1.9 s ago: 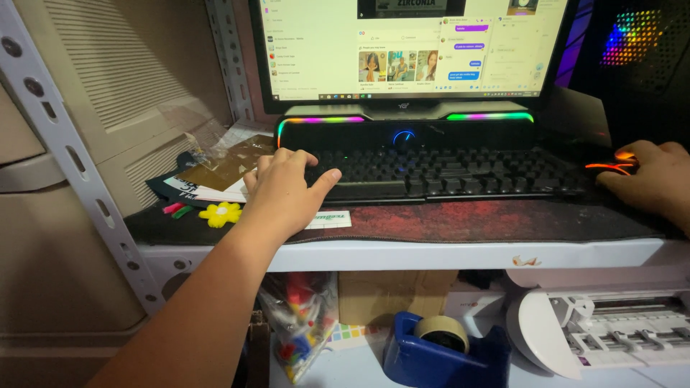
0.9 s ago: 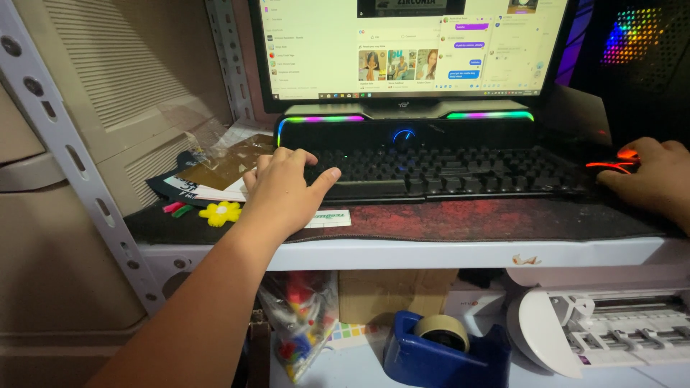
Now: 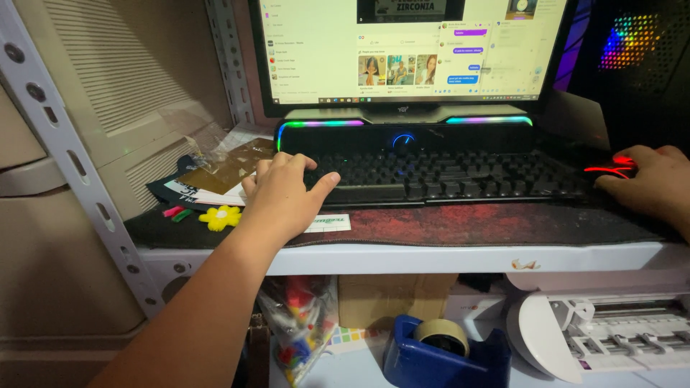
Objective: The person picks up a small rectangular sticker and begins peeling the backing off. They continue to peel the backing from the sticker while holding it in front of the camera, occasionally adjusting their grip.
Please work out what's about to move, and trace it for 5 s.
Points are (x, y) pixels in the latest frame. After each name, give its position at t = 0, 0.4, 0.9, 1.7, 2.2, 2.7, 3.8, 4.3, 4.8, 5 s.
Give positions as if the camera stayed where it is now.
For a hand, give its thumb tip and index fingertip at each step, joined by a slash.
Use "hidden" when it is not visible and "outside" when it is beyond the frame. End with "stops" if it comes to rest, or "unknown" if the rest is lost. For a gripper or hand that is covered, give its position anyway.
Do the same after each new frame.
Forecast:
black computer mouse with LED lights: (620, 172) (619, 172) (620, 171) (615, 171) (603, 170) stops
right hand: (599, 180)/(619, 157) (599, 181)/(615, 155) (600, 180)/(622, 158) (594, 182)/(614, 156) (588, 179)/(596, 156) (588, 179)/(598, 157) (592, 178)/(597, 155) (597, 181)/(600, 155) (589, 179)/(594, 157) (587, 181)/(595, 159)

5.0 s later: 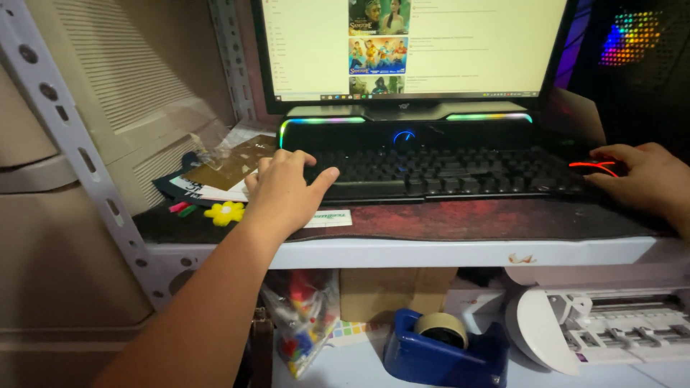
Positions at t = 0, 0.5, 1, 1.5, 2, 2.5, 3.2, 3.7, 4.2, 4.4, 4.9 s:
right hand: (587, 177)/(595, 155) (587, 178)/(593, 153) (589, 178)/(599, 150) (582, 173)/(587, 149) (586, 173)/(595, 147) (583, 174)/(584, 150) (578, 175)/(583, 151) (580, 174)/(579, 152) (580, 174)/(584, 150) (584, 174)/(590, 146) (590, 172)/(606, 150)

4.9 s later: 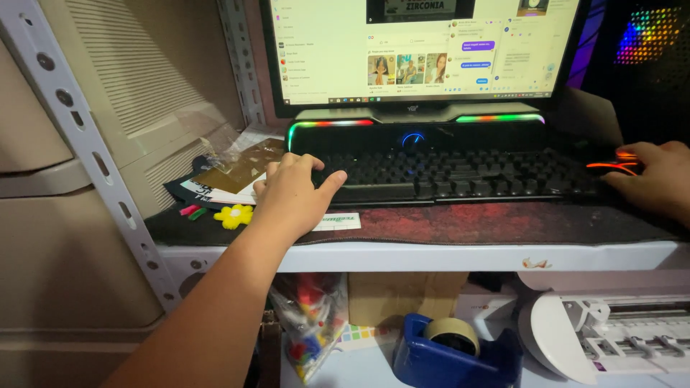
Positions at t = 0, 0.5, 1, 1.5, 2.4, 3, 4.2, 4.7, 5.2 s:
small white sticker with gold lettering: (333, 222) (333, 222) (333, 222) (345, 224) (429, 256) (492, 240) (491, 226) (479, 228) (486, 214)
black computer mouse with LED lights: (622, 168) (621, 169) (623, 171) (617, 171) (668, 206) stops
left hand: (341, 172)/(323, 169) (335, 161)/(316, 153) (341, 256)/(320, 219) (356, 259)/(343, 223) (434, 276)/(417, 279) (451, 218)/(452, 271) (449, 225)/(442, 275) (506, 232)/(491, 221) (517, 214)/(528, 203)
right hand: (605, 174)/(623, 151) (605, 177)/(619, 152) (605, 180)/(621, 152) (613, 167)/(622, 150) (499, 260)/(472, 242) (544, 241)/(511, 257) (562, 242)/(563, 267) (551, 237)/(548, 266) (584, 247)/(540, 246)

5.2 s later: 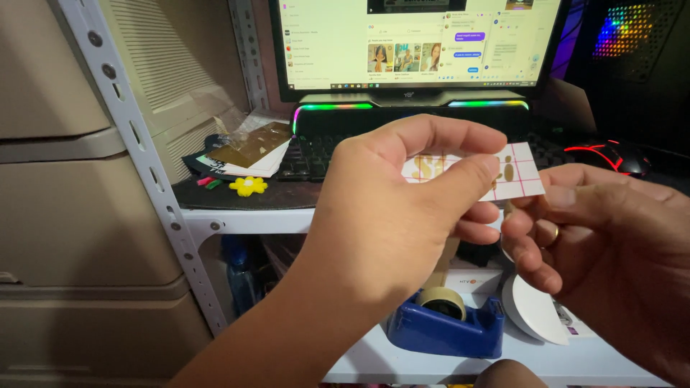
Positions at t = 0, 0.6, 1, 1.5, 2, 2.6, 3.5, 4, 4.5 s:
small white sticker with gold lettering: (472, 174) (475, 167) (474, 166) (479, 168) (482, 167) stops
left hand: (492, 158)/(503, 153) (499, 154)/(504, 150) (496, 157)/(507, 149) (501, 158)/(516, 151) (504, 155)/(519, 148) (505, 158)/(515, 150) (510, 157)/(524, 147) (505, 159)/(524, 149) (505, 162)/(525, 148)
right hand: (552, 200)/(517, 203) (551, 192)/(512, 201) (551, 196)/(506, 199) (557, 196)/(520, 208) (564, 191)/(521, 201) (563, 191)/(520, 199) (562, 196)/(528, 204) stops

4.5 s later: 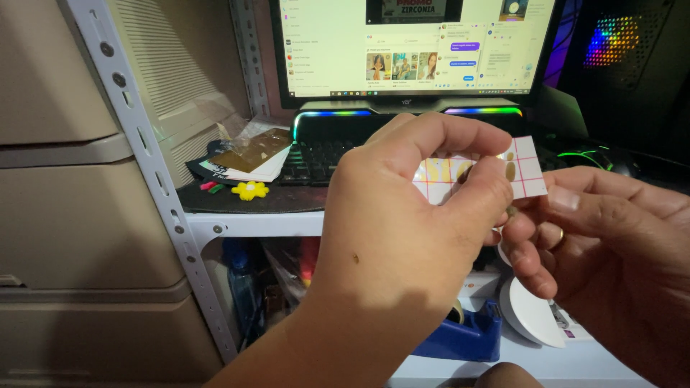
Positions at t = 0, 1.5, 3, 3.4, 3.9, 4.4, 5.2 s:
small white sticker with gold lettering: (477, 174) (481, 182) (562, 188) (532, 190) (516, 199) (524, 199) (533, 202)
left hand: (491, 164)/(511, 152) (493, 169)/(513, 162) (550, 220)/(599, 196) (525, 220)/(556, 211) (509, 222)/(515, 228) (512, 223)/(539, 209) (512, 222)/(537, 229)
right hand: (550, 199)/(512, 198) (560, 201)/(514, 209) (568, 217)/(548, 222) (550, 218)/(535, 223) (529, 233)/(514, 238) (534, 222)/(511, 231) (536, 218)/(529, 236)

